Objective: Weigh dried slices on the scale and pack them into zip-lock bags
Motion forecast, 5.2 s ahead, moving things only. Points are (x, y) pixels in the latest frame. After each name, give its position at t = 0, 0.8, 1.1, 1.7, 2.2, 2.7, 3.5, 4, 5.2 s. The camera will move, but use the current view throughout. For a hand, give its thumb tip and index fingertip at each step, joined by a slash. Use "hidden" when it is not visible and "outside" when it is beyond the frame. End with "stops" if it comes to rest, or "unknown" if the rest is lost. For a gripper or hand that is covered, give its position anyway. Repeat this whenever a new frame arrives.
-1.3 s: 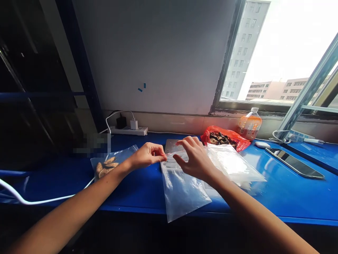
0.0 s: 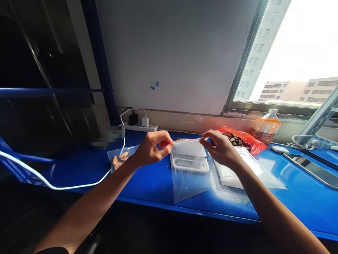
empty clear zip-lock bag: (190, 169) (242, 164) (242, 168) stops
zip-lock bag with dried slices: (122, 158) (135, 157) (134, 158) (161, 170) (174, 173) (168, 171) (269, 117) (261, 130) (232, 100)
left hand: (173, 146)/(172, 149) (151, 153)/(155, 151) (154, 153)/(157, 152) (179, 157)/(178, 157) (182, 161)/(182, 163) (170, 143)/(170, 145) (200, 117)/(200, 110) (173, 134)/(174, 134) (181, 144)/(182, 142)
right hand: (202, 140)/(202, 142) (243, 139)/(243, 137) (211, 136)/(211, 127) (180, 156)/(182, 151) (190, 152)/(191, 149) (185, 146)/(191, 150) (280, 126)/(283, 123) (267, 124)/(268, 123) (245, 94)/(244, 93)

